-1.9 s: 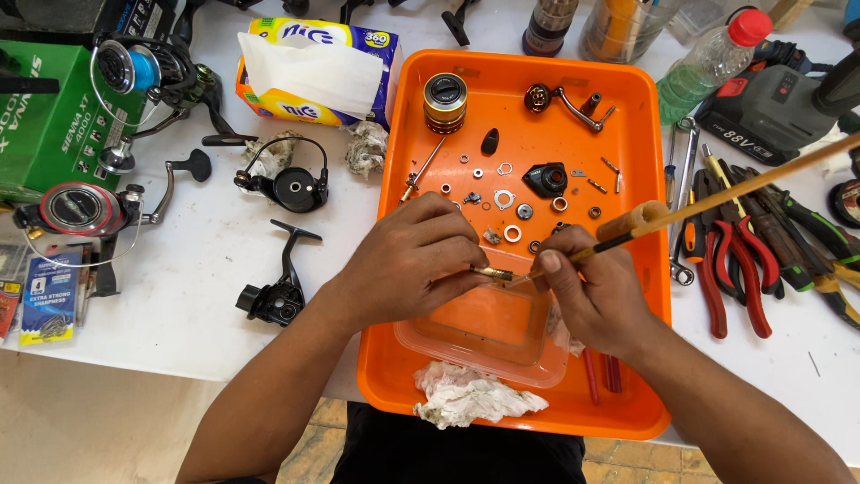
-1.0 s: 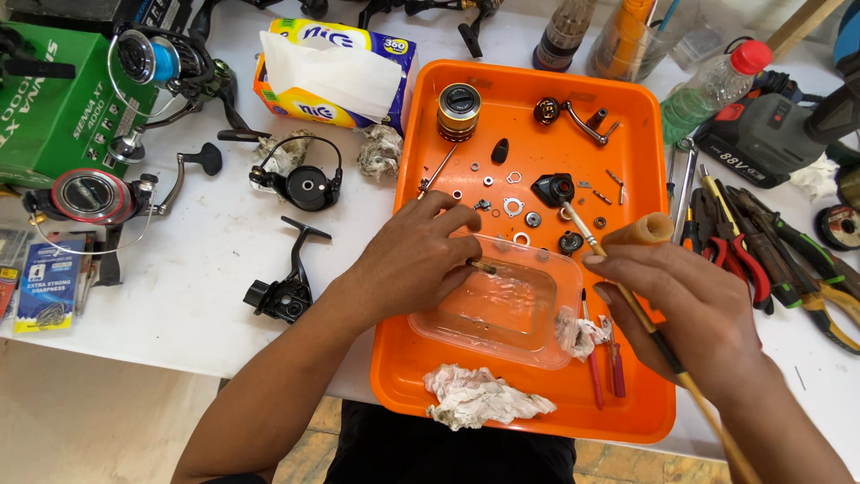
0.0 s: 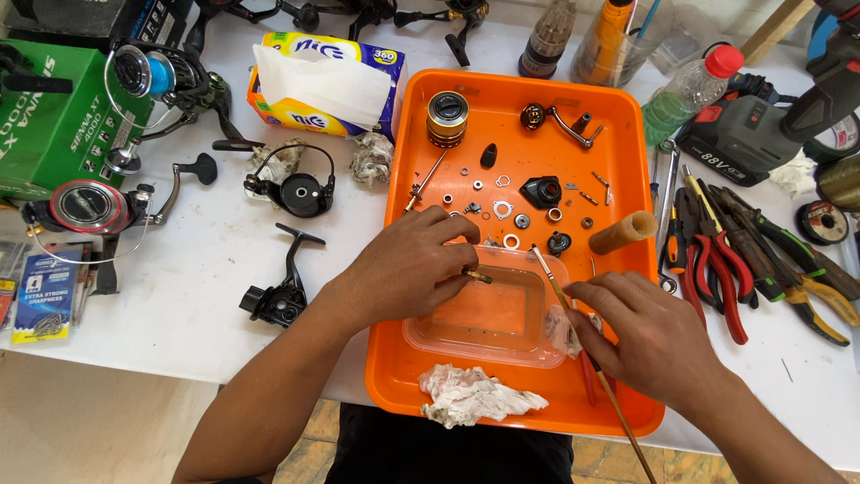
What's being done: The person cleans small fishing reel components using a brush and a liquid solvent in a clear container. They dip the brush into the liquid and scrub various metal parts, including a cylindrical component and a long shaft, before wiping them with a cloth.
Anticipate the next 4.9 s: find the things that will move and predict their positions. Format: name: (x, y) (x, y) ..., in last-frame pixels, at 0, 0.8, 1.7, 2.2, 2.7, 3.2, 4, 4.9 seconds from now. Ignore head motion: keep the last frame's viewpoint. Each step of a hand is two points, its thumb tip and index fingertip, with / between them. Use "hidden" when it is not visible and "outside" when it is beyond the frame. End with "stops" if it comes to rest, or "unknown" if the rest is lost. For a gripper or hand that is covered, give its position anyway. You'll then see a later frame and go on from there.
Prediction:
long wooden paintbrush: (594, 363) (636, 366) (613, 355) (613, 355) (613, 355) (613, 355) (639, 358) (649, 245)
small brass cylindrical pinion gear: (477, 276) (475, 274) (493, 319) (491, 324) (459, 309) stops
long metal reel shaft: (427, 177) (427, 177) (418, 181) (417, 188) (505, 283) (496, 273) (509, 271) (501, 268)
left hand: (468, 275)/(466, 268) (466, 272)/(462, 267) (481, 315)/(473, 309) (480, 320)/(472, 310) (446, 311)/(440, 302) (459, 274)/(469, 259) (458, 261)/(463, 265) (464, 263)/(461, 264)
right hand: (572, 314)/(570, 293) (598, 328)/(613, 311) (460, 171)/(451, 170) (438, 179)/(438, 177) (519, 290)/(532, 288) (538, 288)/(536, 277) (641, 345)/(619, 337) (545, 268)/(539, 256)

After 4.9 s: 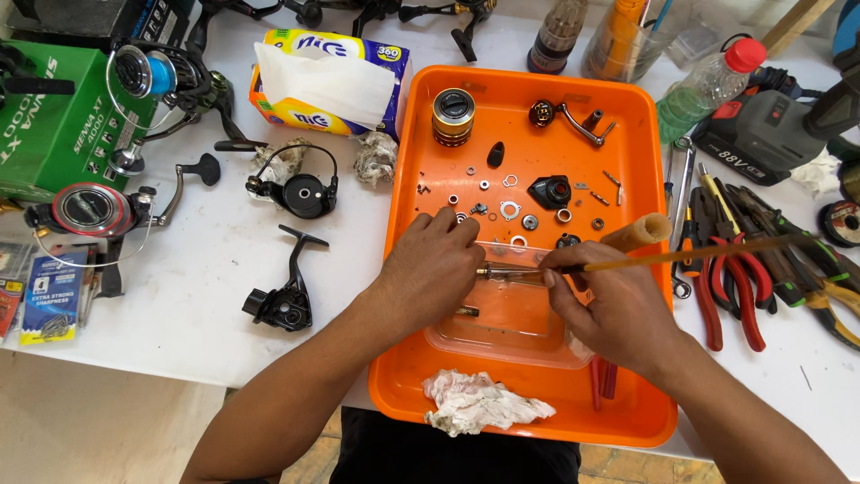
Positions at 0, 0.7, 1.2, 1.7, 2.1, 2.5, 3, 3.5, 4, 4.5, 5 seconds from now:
long wooden paintbrush: (658, 258) (673, 276) (681, 266) (685, 283) (682, 259) (688, 300) (687, 279) (695, 270) (682, 305) (685, 302) (688, 280)
right hand: (549, 273)/(544, 261) (552, 269)/(540, 262) (560, 269)/(550, 259) (550, 273)/(539, 268) (570, 265)/(564, 256) (546, 280)/(534, 275) (554, 278)/(549, 269) (573, 266)/(564, 263) (550, 280)/(536, 274) (549, 281)/(534, 275) (556, 279)/(551, 274)

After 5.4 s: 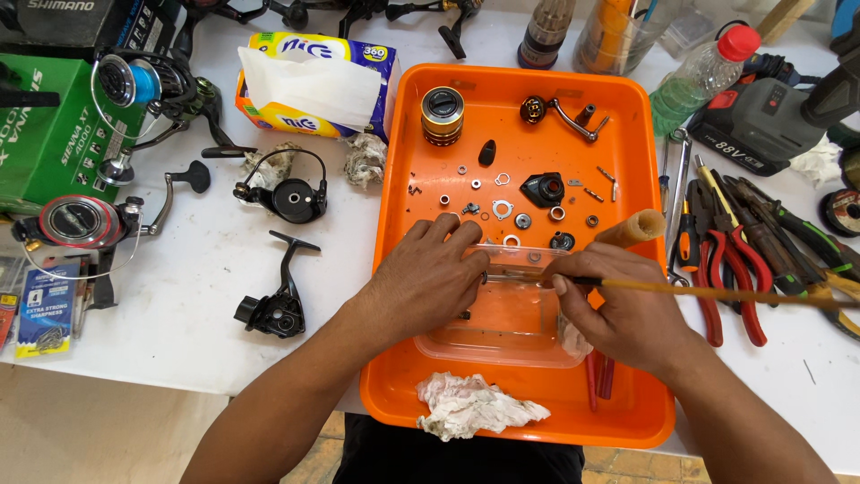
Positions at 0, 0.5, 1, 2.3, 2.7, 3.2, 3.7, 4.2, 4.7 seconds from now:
long wooden paintbrush: (679, 290) (695, 254) (701, 269) (707, 302) (707, 305) (705, 293) (704, 320) (749, 339) (641, 384)
long metal reel shaft: (501, 277) (498, 281) (497, 277) (504, 281) (505, 283) (505, 284) (506, 286) (502, 295) (505, 296)
left hand: (475, 272)/(470, 269) (474, 277)/(464, 273) (463, 274)/(459, 269) (477, 280)/(473, 273) (486, 275)/(482, 273) (487, 276)/(480, 278) (487, 276)/(477, 273) (486, 275)/(471, 267) (490, 291)/(466, 280)
right hand: (554, 274)/(543, 270) (580, 264)/(562, 265) (567, 268)/(552, 273) (573, 286)/(551, 281) (574, 287)/(556, 283) (578, 279)/(562, 280) (565, 292)/(552, 292) (659, 301)/(645, 305) (661, 355)/(633, 344)

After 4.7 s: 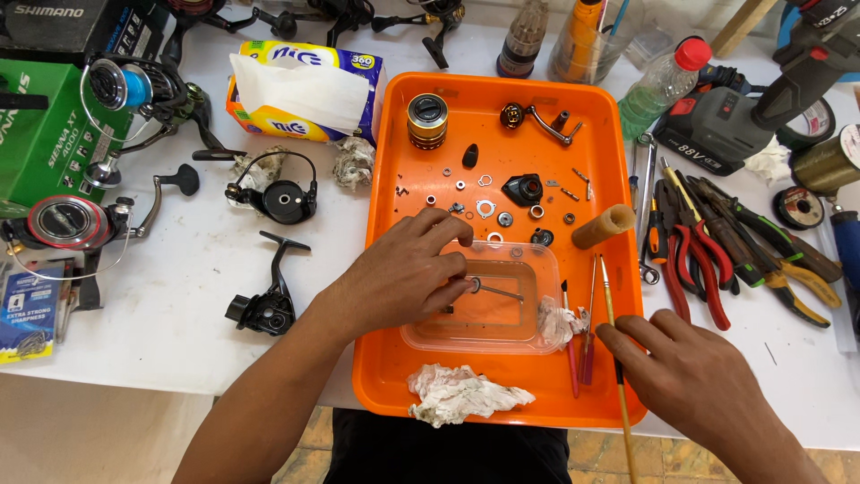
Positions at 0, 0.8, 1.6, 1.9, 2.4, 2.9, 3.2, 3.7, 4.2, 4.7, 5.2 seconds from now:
long wooden paintbrush: (618, 370) (593, 360) stops
small brass cylindrical pinion gear: (445, 309) (445, 309) (445, 309) (445, 309) (447, 298) (450, 286) (451, 278) (455, 277) (470, 280) (477, 282) (468, 278)
long metal reel shaft: (489, 289) (479, 279) (474, 272) (488, 275) (503, 268) (518, 281) (532, 287) (528, 287) (507, 280) (490, 284) (540, 268)
left hand: (475, 284)/(452, 275) (455, 267)/(445, 266) (456, 260)/(445, 258) (474, 275)/(454, 270) (450, 309)/(447, 286) (447, 308)/(450, 298) (464, 285)/(464, 282) (465, 283)/(467, 278) (482, 283)/(478, 275) (486, 284)/(486, 278) (481, 280)/(471, 273)
right hand: (635, 342)/(609, 333) (567, 304)/(562, 288) (505, 287)/(508, 283) (485, 287)/(490, 264) (505, 281)/(499, 263) (541, 286)/(525, 268) (560, 295)/(545, 274) (551, 300)/(544, 275) (533, 281)/(532, 282) (508, 290)/(518, 283) (583, 260)/(574, 258)

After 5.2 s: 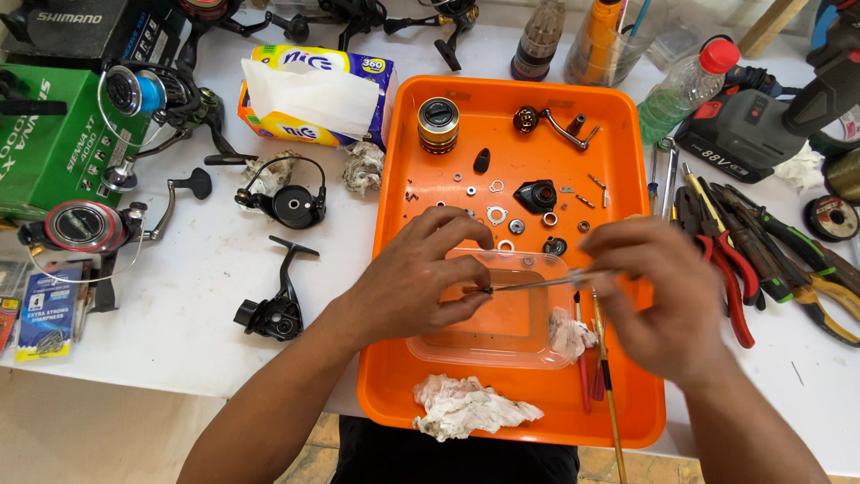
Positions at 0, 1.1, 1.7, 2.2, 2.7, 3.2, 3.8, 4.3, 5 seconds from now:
small brass cylindrical pinion gear: (477, 289) (457, 269) (474, 278) (489, 286) (490, 284) (487, 268) (501, 266) (491, 267) (493, 267)
long metal reel shaft: (551, 282) (529, 269) (529, 275) (495, 286) (500, 284) (508, 267) (510, 264) (499, 267) (493, 267)
left hand: (490, 292)/(480, 284) (470, 267)/(460, 265) (476, 282)/(477, 278) (493, 289)/(495, 286) (498, 285)/(498, 282) (491, 280)/(483, 265) (488, 274)/(464, 276) (483, 264)/(447, 277) (481, 280)/(444, 272)
right hand: (596, 275)/(588, 272) (570, 264)/(569, 256) (569, 276)/(559, 261) (534, 292)/(530, 276) (538, 285)/(535, 273) (552, 263)/(545, 263) (550, 249)/(538, 263) (531, 259)/(528, 266) (527, 268)/(524, 270)

